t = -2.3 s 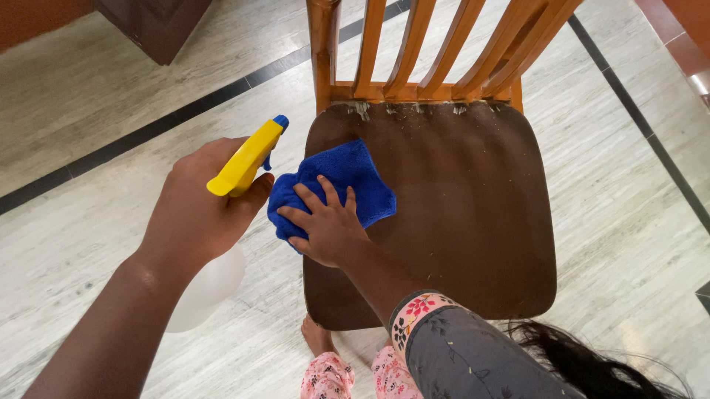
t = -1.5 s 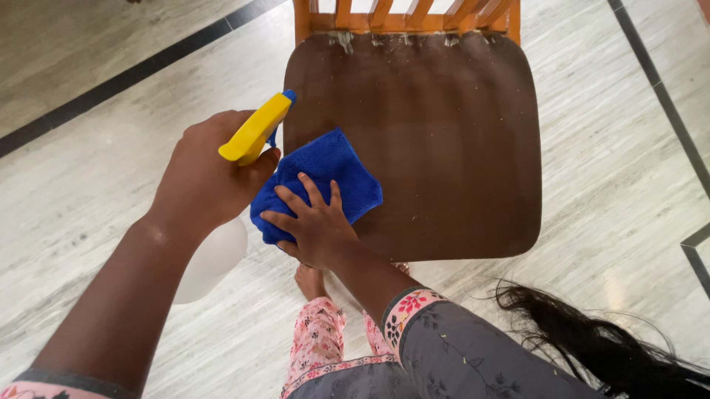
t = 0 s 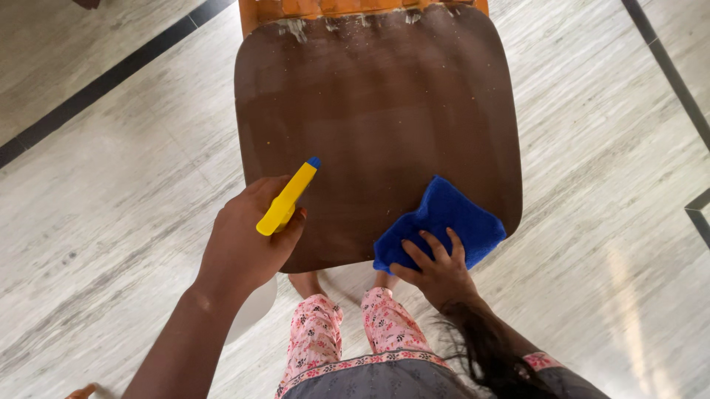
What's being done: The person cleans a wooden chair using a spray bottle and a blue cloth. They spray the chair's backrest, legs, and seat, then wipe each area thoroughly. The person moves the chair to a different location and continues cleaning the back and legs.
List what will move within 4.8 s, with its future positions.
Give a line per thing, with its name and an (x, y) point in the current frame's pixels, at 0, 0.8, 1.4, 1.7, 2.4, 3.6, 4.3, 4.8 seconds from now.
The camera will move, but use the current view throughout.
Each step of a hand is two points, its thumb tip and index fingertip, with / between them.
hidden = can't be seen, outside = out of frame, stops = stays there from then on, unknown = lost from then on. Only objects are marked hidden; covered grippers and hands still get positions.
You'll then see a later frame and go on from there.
white spray bottle with yellow trigger head: (277, 219) (303, 215) (318, 201) (320, 199) (319, 192) (298, 214) (231, 181) (3, 25)
blue cloth: (442, 226) (480, 222) (490, 196) (492, 177) (482, 102) (513, 9) outside outside
left hand: (300, 213)/(294, 187) (327, 210)/(321, 190) (341, 192)/(339, 167) (343, 192)/(339, 166) (344, 179)/(338, 145) (326, 199)/(309, 156) (241, 179)/(235, 155) (57, 23)/outside
right hand: (409, 274)/(395, 262) (443, 251)/(471, 219) (482, 181)/(521, 174) (483, 160)/(524, 148) (467, 85)/(504, 62) outside outside unknown

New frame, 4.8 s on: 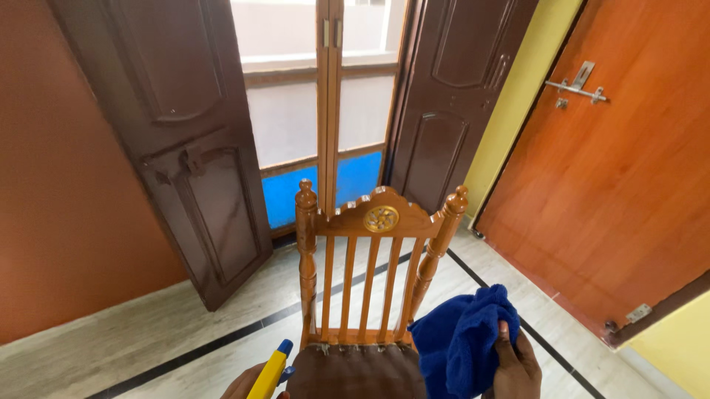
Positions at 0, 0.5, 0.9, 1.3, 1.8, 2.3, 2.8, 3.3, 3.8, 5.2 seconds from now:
white spray bottle with yellow trigger head: (270, 377) (248, 363) (238, 366) (193, 382) outside outside (137, 328) (178, 263) (217, 212) (303, 170)
blue cloth: (464, 341) (425, 314) (410, 319) (383, 344) (371, 388) outside (336, 322) (309, 280) (307, 268) (310, 243)
wooden chair with carved backrest and brown seat: (366, 305) (366, 305) (366, 305) (366, 305) (366, 305) (366, 305) (366, 305) (366, 305) (363, 289) (356, 276)
left hand: (283, 377)/(274, 356) (276, 360)/(258, 332) (264, 359)/(248, 333) (222, 377)/(217, 339) outside/(145, 365) (125, 398)/(131, 371) (165, 326)/(169, 307) (197, 264)/(200, 256) (230, 214)/(236, 206) (312, 175)/(319, 171)
right hand: (502, 324)/(494, 314) (456, 314)/(451, 301) (436, 306)/(442, 312) (408, 314)/(404, 328) (401, 338)/(402, 340) (396, 340)/(397, 346) (377, 286)/(383, 288) (308, 220)/(337, 220) (327, 208)/(333, 212) (344, 220)/(349, 223)

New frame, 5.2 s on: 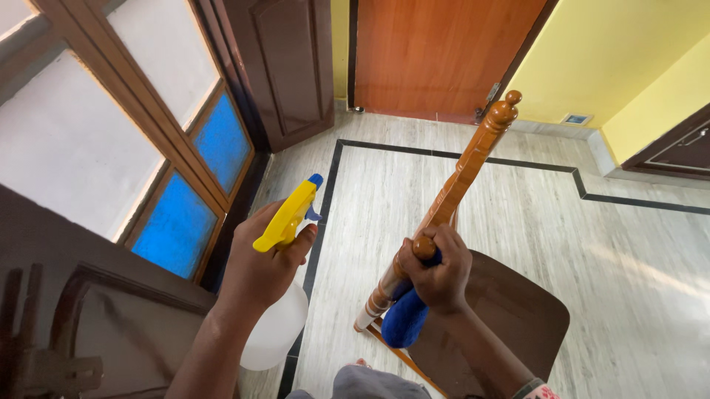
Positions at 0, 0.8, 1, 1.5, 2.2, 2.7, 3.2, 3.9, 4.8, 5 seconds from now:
white spray bottle with yellow trigger head: (284, 235) (351, 176) (352, 162) (350, 148) (350, 145) (369, 143) (394, 148) (470, 197) (577, 298) (582, 303)
blue cloth: (406, 315) (398, 292) (390, 288) (388, 294) (406, 283) (452, 287) (530, 334) (490, 367) (502, 396) outside
wooden chair with carved backrest and brown seat: (460, 283) (447, 224) (438, 219) (438, 222) (434, 197) (456, 188) (488, 206) (618, 219) stops
left hand: (315, 231)/(310, 212) (377, 180)/(373, 169) (373, 170)/(373, 156) (367, 153)/(372, 141) (366, 150)/(374, 142) (384, 150)/(395, 141) (408, 156)/(421, 149) (475, 216)/(499, 207) (598, 325)/(625, 316) (601, 326)/(617, 318)
right hand: (404, 243)/(421, 243) (396, 247)/(412, 246) (404, 249)/(417, 249) (441, 266)/(483, 298) (452, 264)/(463, 268) (504, 268)/(519, 270) (585, 302)/(631, 309) (571, 394)/outside outside outside

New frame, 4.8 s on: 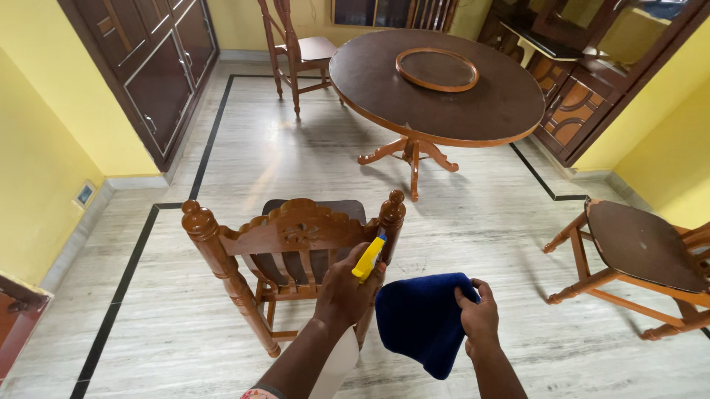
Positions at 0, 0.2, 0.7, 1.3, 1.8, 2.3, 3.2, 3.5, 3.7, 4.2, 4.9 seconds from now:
white spray bottle with yellow trigger head: (364, 270) (365, 266) (354, 257) (346, 258) (348, 254) (349, 255) (349, 252) (352, 251) (344, 256) (332, 267) (320, 277)
blue cloth: (424, 319) (425, 310) (405, 257) (407, 241) (404, 246) (402, 251) (404, 259) (403, 255) (404, 256) (397, 265) (398, 276)
left hand: (384, 263)/(373, 244) (382, 260)/(372, 247) (371, 253)/(364, 233) (365, 252)/(362, 231) (369, 251)/(363, 228) (371, 251)/(365, 229) (372, 245)/(364, 224) (375, 246)/(367, 224) (369, 249)/(362, 224) (358, 263)/(353, 238) (349, 256)/(349, 235)
right hand: (456, 289)/(464, 283) (451, 285)/(466, 286) (436, 238)/(441, 220) (422, 209)/(448, 209) (426, 206)/(436, 202) (426, 214)/(436, 214) (415, 236)/(434, 221) (414, 234)/(438, 220) (416, 240)/(432, 217) (411, 244)/(426, 234) (411, 264)/(415, 251)

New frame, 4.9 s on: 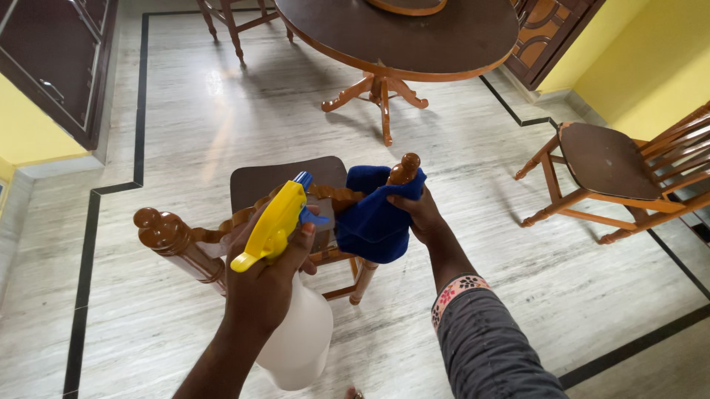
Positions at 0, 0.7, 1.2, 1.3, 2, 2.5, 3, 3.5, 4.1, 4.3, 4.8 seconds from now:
white spray bottle with yellow trigger head: (280, 260) (287, 251) (293, 249) (293, 248) (298, 266) (311, 256) (307, 234) (322, 217) (299, 251) (314, 256) (296, 280)
blue cloth: (375, 215) (382, 223) (381, 237) (380, 234) (380, 228) (391, 191) (397, 167) (405, 156) (389, 168) (386, 183) (394, 236)
left hand: (311, 225)/(305, 194) (315, 230)/(313, 209) (323, 235)/(323, 217) (323, 236)/(323, 219) (328, 258)/(325, 234) (341, 243)/(328, 214) (339, 225)/(330, 191) (351, 215)/(343, 176) (335, 221)/(332, 191) (333, 220)/(332, 189) (321, 270)/(322, 243)
right hand: (388, 198)/(389, 182) (388, 212)/(397, 184) (383, 223)/(408, 197) (381, 223)/(408, 198) (383, 221)/(393, 194) (393, 180)/(425, 159) (399, 151)/(421, 134) (412, 145)/(434, 117) (394, 160)/(413, 136) (396, 173)/(421, 150) (408, 217)/(450, 191)

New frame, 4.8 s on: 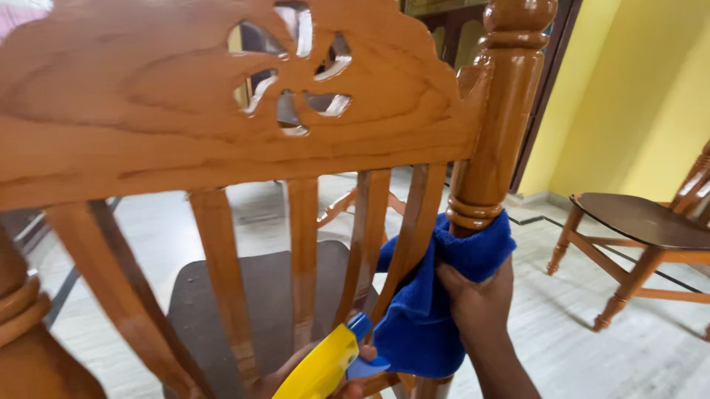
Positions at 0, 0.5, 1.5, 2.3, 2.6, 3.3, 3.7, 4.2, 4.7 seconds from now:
white spray bottle with yellow trigger head: (324, 366) (343, 352) outside outside outside outside outside outside outside
blue cloth: (433, 297) (433, 316) (425, 308) (422, 336) (421, 346) (419, 362) (418, 378) (429, 378) (432, 392)
left hand: (356, 335)/(351, 311) (373, 354)/(370, 328) (396, 369)/(393, 361) (401, 395)/(403, 383) outside/(398, 389) outside/(388, 395) outside outside outside
right hand: (440, 265)/(470, 225) (431, 272)/(460, 242) (426, 281)/(421, 255) (404, 321)/(432, 285) (420, 332)/(416, 301) (403, 351)/(440, 319) (423, 372)/(420, 339) (402, 380)/(450, 355) outside/(429, 368)

